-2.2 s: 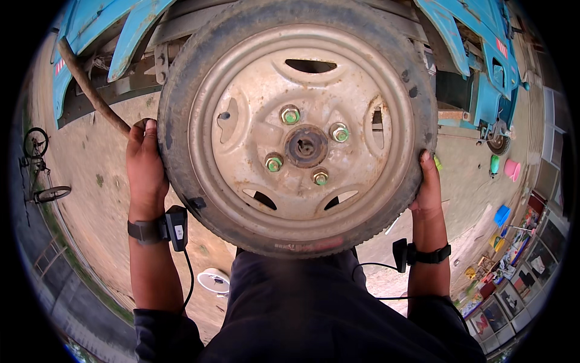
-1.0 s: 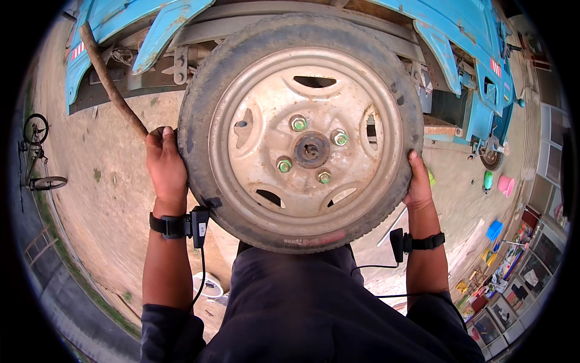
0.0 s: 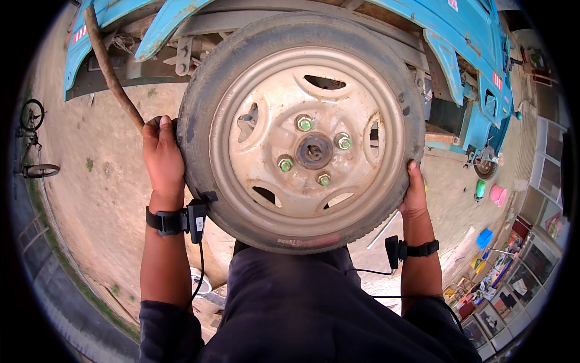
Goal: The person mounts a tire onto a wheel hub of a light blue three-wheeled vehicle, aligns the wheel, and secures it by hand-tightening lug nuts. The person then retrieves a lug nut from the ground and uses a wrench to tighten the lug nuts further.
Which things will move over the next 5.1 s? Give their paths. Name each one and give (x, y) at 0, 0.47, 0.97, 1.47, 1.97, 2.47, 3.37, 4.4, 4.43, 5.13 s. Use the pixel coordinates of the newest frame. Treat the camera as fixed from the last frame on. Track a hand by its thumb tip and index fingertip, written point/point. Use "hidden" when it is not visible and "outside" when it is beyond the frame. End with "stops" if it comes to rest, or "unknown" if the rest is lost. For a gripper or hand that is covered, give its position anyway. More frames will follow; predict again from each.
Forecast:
small dark metal shaft key: (158, 121) (166, 161) (231, 160) (304, 154) (304, 152) (302, 152) (287, 158) (281, 157) (280, 156) (270, 151)
left hand: (165, 121)/(171, 122) (173, 159)/(180, 159) (234, 166)/(230, 157) (294, 159)/(301, 150) (291, 159)/(300, 147) (292, 159)/(299, 147) (283, 169)/(280, 156) (273, 160)/(286, 148) (272, 159)/(285, 148) (257, 153)/(278, 145)
right hand: (412, 160)/(399, 148) (418, 128)/(405, 118) (416, 132)/(405, 118) (413, 133)/(403, 119) (413, 133)/(402, 118) (413, 133)/(403, 118) (413, 132)/(402, 117) (412, 134)/(403, 121) stops

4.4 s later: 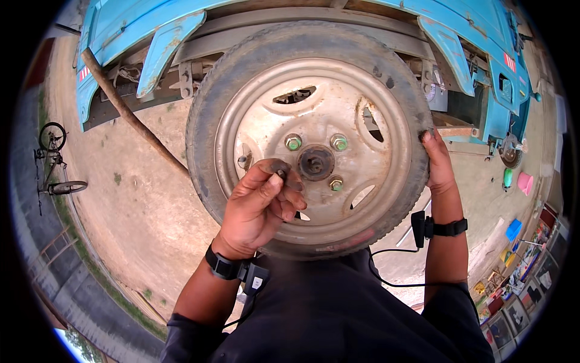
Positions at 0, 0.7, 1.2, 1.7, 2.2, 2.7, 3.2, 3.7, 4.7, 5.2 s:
small dark metal shaft key: (280, 173) (271, 169) (290, 171) (305, 169) (307, 169) (286, 164) (269, 163) (277, 167) (294, 173) (302, 166)
left hand: (273, 177)/(285, 165) (259, 172)/(279, 162) (292, 181)/(289, 167) (296, 175)/(302, 164) (296, 175)/(305, 162) (280, 171)/(278, 159) (265, 168)/(261, 162) (268, 171)/(271, 152) (289, 177)/(287, 167) (290, 176)/(298, 163)

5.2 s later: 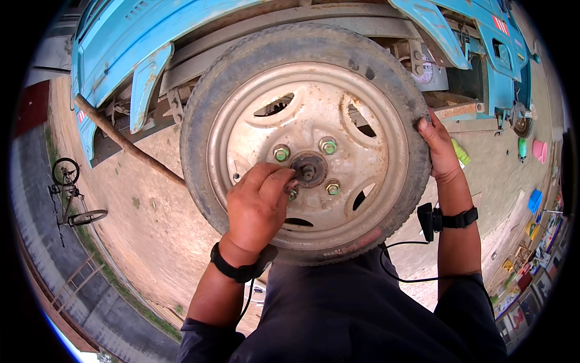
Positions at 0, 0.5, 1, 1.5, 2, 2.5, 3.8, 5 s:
left hand: (286, 186)/(291, 173) (287, 185)/(297, 172) (291, 181)/(296, 173) (291, 176)/(292, 169) (293, 175)/(282, 173) (293, 172)/(281, 170) (206, 170)/(193, 157) (212, 189)/(199, 177)
right hand: (421, 118)/(410, 103) (421, 118)/(409, 102) (421, 119)/(409, 103) (421, 119)/(408, 102) (418, 120)/(406, 103) (417, 119)/(404, 103) (430, 135)/(419, 122) (433, 111)/(419, 103)

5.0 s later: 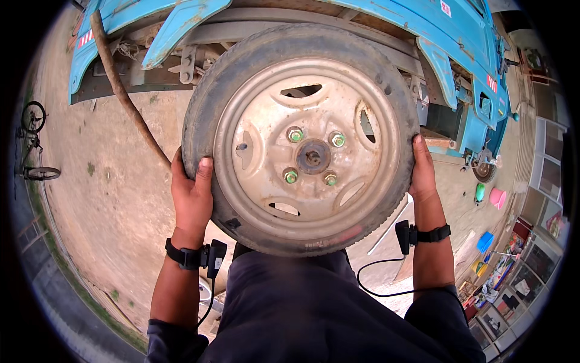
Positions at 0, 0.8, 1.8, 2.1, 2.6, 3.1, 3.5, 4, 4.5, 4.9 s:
small dark metal shaft key: hidden hidden hidden hidden hidden (356, 312) (361, 315) (366, 320) (395, 301) (394, 303)
left hand: (207, 157)/(187, 144) (206, 149)/(185, 138) (278, 304)/(268, 300) (299, 314)/(291, 311) (328, 311)/(317, 310) (355, 311)/(349, 311) (359, 315)/(356, 314) (364, 322)/(363, 319) (389, 305)/(392, 299) (388, 307)/(392, 301)
right hand: (419, 136)/(405, 129) (410, 130)/(402, 127) (396, 192)/(389, 178) (362, 234)/(363, 218) (385, 211)/(385, 201) (378, 211)/(380, 199) (347, 251)/(350, 235) (318, 298)/(319, 284) (296, 317)/(292, 306) (293, 319)/(289, 308)

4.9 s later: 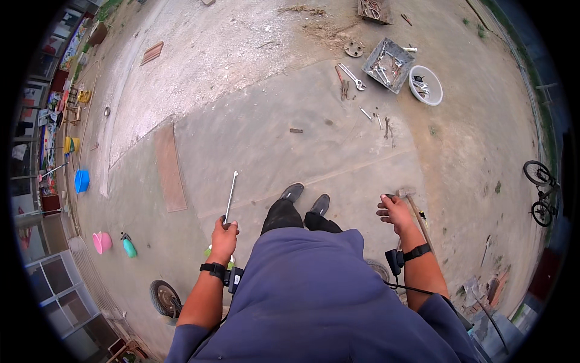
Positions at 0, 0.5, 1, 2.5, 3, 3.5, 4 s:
small dark metal shaft key: (226, 225) (231, 197) (230, 121) (314, 5) hidden hidden hidden
left hand: (235, 222)/(225, 216) (240, 195)/(230, 189) (239, 119)/(232, 116) (322, 6)/(315, 6) (295, 11)/(289, 13) (272, 31)/(267, 30) (279, 26)/(274, 25)
right hand: (383, 195)/(382, 199) (393, 197)/(390, 201) (392, 157)/(389, 165) (418, 76)/(414, 85) (395, 51)/(394, 56) (384, 59)/(386, 59) (382, 60)/(384, 60)

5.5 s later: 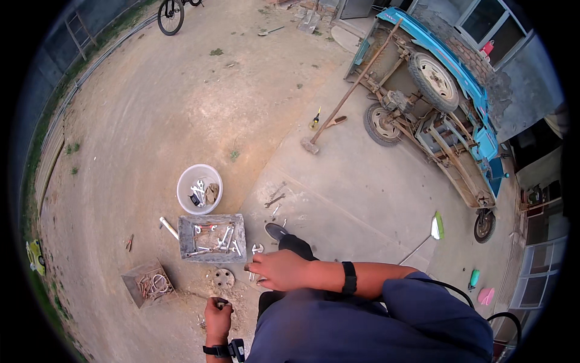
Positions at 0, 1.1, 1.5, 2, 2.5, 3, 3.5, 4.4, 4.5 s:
wheel with black tire and beige rim: (435, 81) (435, 81) (435, 81) (435, 81) (429, 89) (424, 95) (430, 86) stops
silver metal socket: (220, 304) (347, 138) (369, 93) (400, 78) (421, 69) (435, 77) (435, 80) stops
left hand: (228, 305)/(223, 303) (349, 145)/(342, 137) (371, 99)/(365, 95) (403, 84)/(399, 80) (421, 74)/(418, 71) (434, 81)/(432, 77) (432, 84)/(432, 79) stops
right hand: (262, 285)/(254, 271) (418, 148)/(417, 138) (428, 115)/(428, 109) (440, 102)/(441, 98) (444, 107)/(453, 106) (443, 113)/(452, 117) (446, 104)/(455, 108) stops

